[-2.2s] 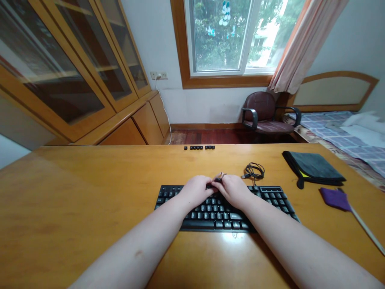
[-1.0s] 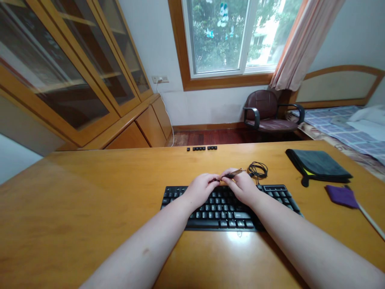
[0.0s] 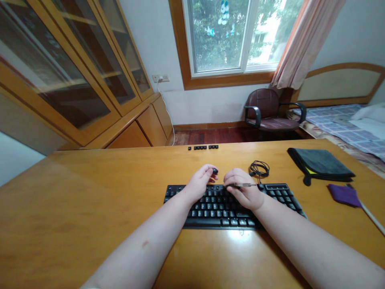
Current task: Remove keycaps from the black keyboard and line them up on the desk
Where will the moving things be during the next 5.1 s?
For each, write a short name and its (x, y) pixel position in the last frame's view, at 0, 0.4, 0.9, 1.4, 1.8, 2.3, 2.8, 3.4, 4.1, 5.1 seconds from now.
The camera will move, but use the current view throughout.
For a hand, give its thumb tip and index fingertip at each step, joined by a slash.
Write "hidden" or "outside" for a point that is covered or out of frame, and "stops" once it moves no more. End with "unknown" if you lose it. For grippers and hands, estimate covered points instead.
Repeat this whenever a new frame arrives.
wire keycap puller with black handle: (233, 185) (231, 175) (243, 160) (229, 140) (225, 142) (223, 144) (223, 143) (220, 145) (219, 144) (223, 143)
black keycap: (215, 172) (218, 173) (227, 160) (223, 143) (222, 146) (221, 147) (220, 147) hidden hidden (220, 146)
left hand: (214, 169)/(217, 172) (216, 173)/(219, 167) (213, 171)/(216, 165) (216, 175)/(221, 174) (217, 176)/(221, 175) (218, 176)/(222, 176) stops
right hand: (228, 188)/(223, 187) (224, 176)/(218, 169) (228, 162)/(228, 159) (223, 143)/(224, 141) (222, 147)/(222, 144) (220, 147)/(221, 146) (219, 148)/(221, 144) (216, 148)/(216, 145) (216, 148)/(216, 145) (220, 148)/(220, 145)

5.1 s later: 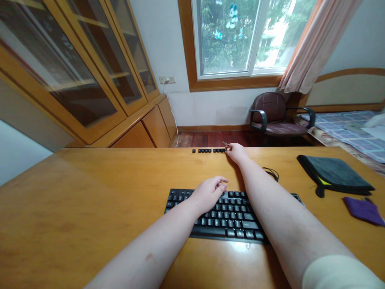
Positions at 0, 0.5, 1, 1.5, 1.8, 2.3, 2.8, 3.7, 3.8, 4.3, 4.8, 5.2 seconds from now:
wire keycap puller with black handle: (229, 147) (229, 147) (231, 142) (235, 137) (235, 137) (225, 145) (223, 146) (225, 146) (225, 146) (225, 144) (222, 147) (220, 150)
right hand: (226, 152)/(226, 149) (225, 151)/(226, 148) (229, 142)/(227, 145) (236, 137)/(231, 141) (236, 133)/(232, 134) (225, 140)/(226, 142) (224, 142)/(223, 144) (227, 143)/(226, 144) stops

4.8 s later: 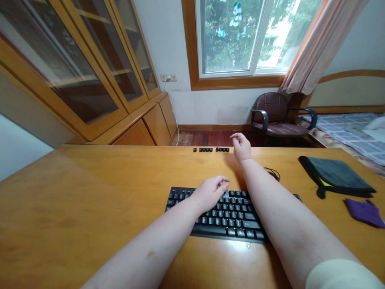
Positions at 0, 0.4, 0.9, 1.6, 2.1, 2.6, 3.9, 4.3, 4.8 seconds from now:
wire keycap puller with black handle: (223, 147) (221, 149) (219, 150) (221, 149) (220, 150) (220, 149) (232, 143) stops

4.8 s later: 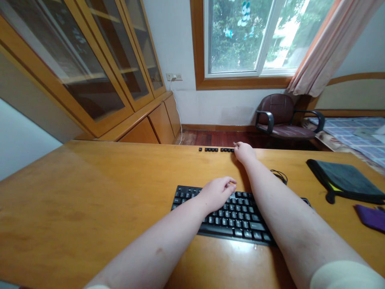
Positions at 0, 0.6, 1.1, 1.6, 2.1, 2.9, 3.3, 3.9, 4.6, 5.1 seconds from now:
wire keycap puller with black handle: (236, 144) (228, 148) (227, 149) (223, 149) (222, 150) (222, 150) (225, 148) (257, 174) (245, 181) (247, 184)
left hand: (235, 186)/(237, 184) (235, 186)/(237, 184) (235, 187)/(237, 185) (235, 187)/(237, 185) (236, 186)/(237, 185) (236, 186)/(237, 184) (235, 186)/(237, 185) (238, 195)/(238, 185) (240, 201)/(238, 194) (233, 199)/(236, 190)
right hand: (236, 147)/(235, 147) (230, 150)/(224, 148) (228, 150)/(223, 146) (226, 151)/(220, 147) (226, 152)/(220, 149) (227, 152)/(220, 149) (226, 147)/(221, 143) (254, 164)/(251, 166) (238, 184)/(237, 186) (241, 193)/(236, 191)

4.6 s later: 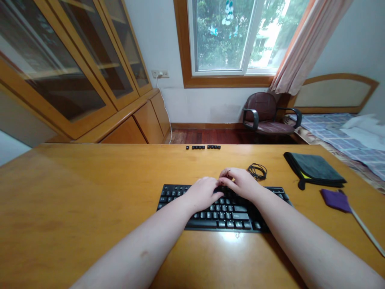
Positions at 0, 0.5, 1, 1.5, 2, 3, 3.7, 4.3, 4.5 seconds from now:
wire keycap puller with black handle: (227, 176) (230, 178) (221, 178) (222, 179) (223, 177) (230, 170) (234, 166) stops
left hand: (223, 195)/(222, 189) (217, 194)/(220, 185) (221, 188)/(219, 187) (221, 189)/(218, 187) (222, 189)/(220, 187) (219, 180)/(221, 174) (220, 175)/(220, 174) (215, 171)/(213, 168) (217, 173)/(214, 167)
right hand: (221, 179)/(220, 181) (224, 187)/(220, 186) (219, 182)/(220, 184) (219, 182)/(222, 186) (219, 180)/(220, 185) (225, 174)/(220, 174) (227, 171)/(222, 173) (229, 170)/(223, 170) (229, 170)/(224, 169)

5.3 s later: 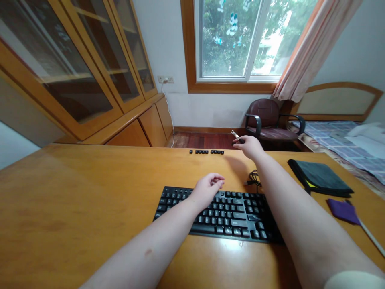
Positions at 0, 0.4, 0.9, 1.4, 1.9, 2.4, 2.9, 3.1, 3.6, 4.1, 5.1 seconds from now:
wire keycap puller with black handle: (240, 140) (232, 151) (232, 151) (231, 151) (249, 136) (237, 174) (226, 179) (225, 182) (225, 188) (233, 178) (237, 181)
black keycap: (234, 144) (229, 153) stops
left hand: (223, 182)/(224, 180) (226, 187)/(228, 186) (226, 187)/(229, 186) (226, 187)/(229, 187) (229, 192)/(231, 189) (229, 203)/(228, 189) (225, 197)/(225, 190) (225, 196)/(225, 192) (225, 194)/(225, 194) (223, 188)/(225, 184) (223, 182)/(226, 187)
right hand: (234, 146)/(235, 144) (230, 154)/(230, 153) (229, 153)/(229, 152) (229, 153)/(229, 151) (249, 138)/(242, 138) (234, 175)/(233, 174) (226, 181)/(224, 182) (225, 184)/(224, 185) (224, 192)/(223, 192) (227, 181)/(225, 182) (232, 184)/(227, 185)

